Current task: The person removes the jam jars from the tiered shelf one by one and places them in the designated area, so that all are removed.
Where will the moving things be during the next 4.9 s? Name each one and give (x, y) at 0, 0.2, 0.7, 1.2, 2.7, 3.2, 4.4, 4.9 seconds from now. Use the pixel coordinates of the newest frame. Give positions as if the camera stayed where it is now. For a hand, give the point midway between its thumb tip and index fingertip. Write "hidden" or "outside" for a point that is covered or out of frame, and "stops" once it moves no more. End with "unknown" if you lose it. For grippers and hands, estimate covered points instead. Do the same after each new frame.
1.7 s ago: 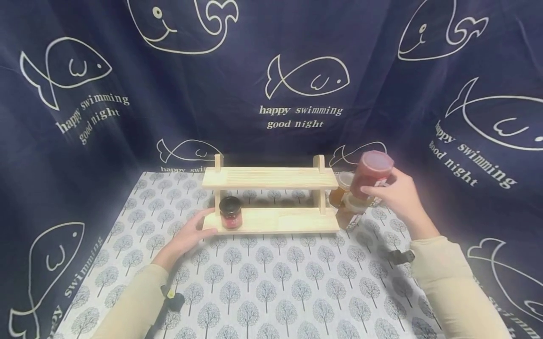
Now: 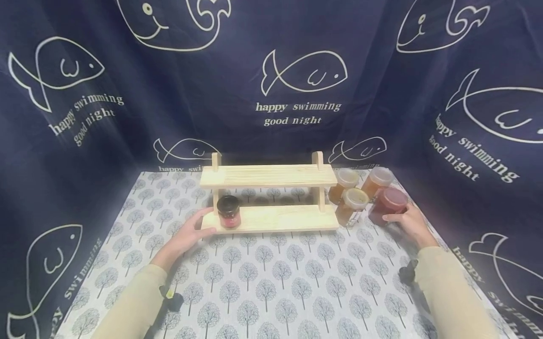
small red jam jar with black lid: (228, 212) (228, 212) (228, 212) (228, 212) (229, 211) (230, 210) (234, 195) (264, 180)
right hand: (393, 210) (397, 204) (395, 178) (326, 192) (236, 216) (231, 216) (233, 204) (263, 189)

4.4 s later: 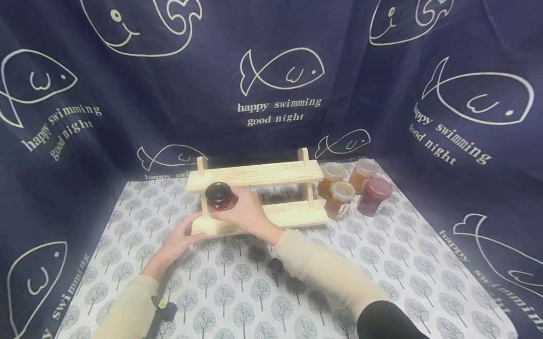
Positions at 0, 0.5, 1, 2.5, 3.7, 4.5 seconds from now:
small red jam jar with black lid: (220, 198) (248, 180) (306, 164) (407, 178) (398, 195) (399, 195)
right hand: (219, 207) (247, 189) (303, 171) (408, 179) (404, 197) (406, 198)

